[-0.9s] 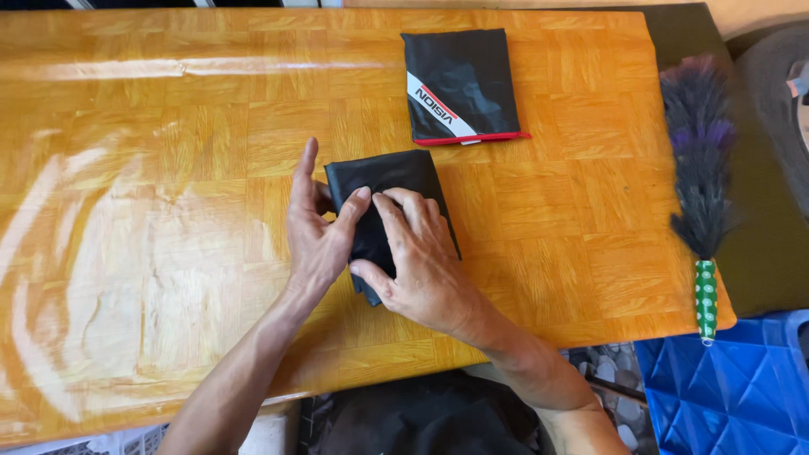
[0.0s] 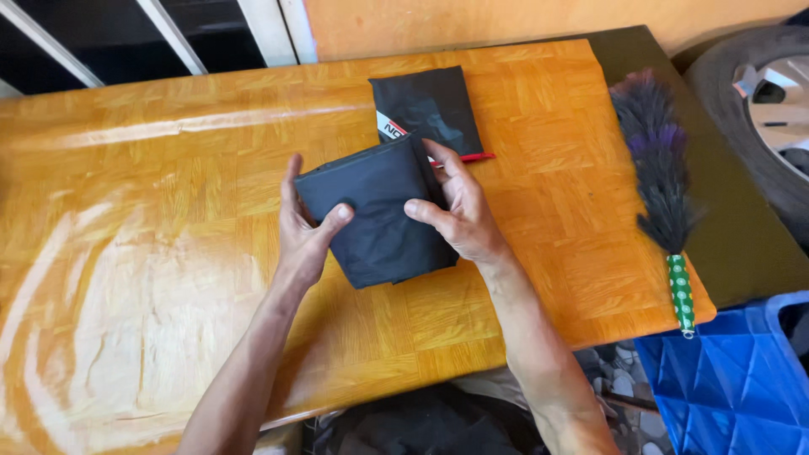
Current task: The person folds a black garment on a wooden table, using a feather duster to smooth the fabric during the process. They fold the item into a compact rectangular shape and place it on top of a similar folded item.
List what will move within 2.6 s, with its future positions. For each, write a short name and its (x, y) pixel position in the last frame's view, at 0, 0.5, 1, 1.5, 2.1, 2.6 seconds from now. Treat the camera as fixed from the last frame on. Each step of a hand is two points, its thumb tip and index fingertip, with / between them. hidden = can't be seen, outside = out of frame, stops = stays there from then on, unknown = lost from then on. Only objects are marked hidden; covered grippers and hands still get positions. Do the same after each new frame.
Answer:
folded black garment: (377, 211) (375, 220) (391, 241) (390, 245) (387, 243) (383, 243)
left hand: (348, 206)/(295, 158) (378, 234)/(341, 200) (388, 212)/(310, 163) (431, 266)/(398, 200) (427, 262)/(357, 195) (361, 206)/(345, 192)
right hand: (408, 203)/(420, 138) (426, 190)/(423, 166) (411, 172)/(427, 194) (400, 174)/(425, 193) (398, 177)/(425, 193) (405, 168)/(414, 173)

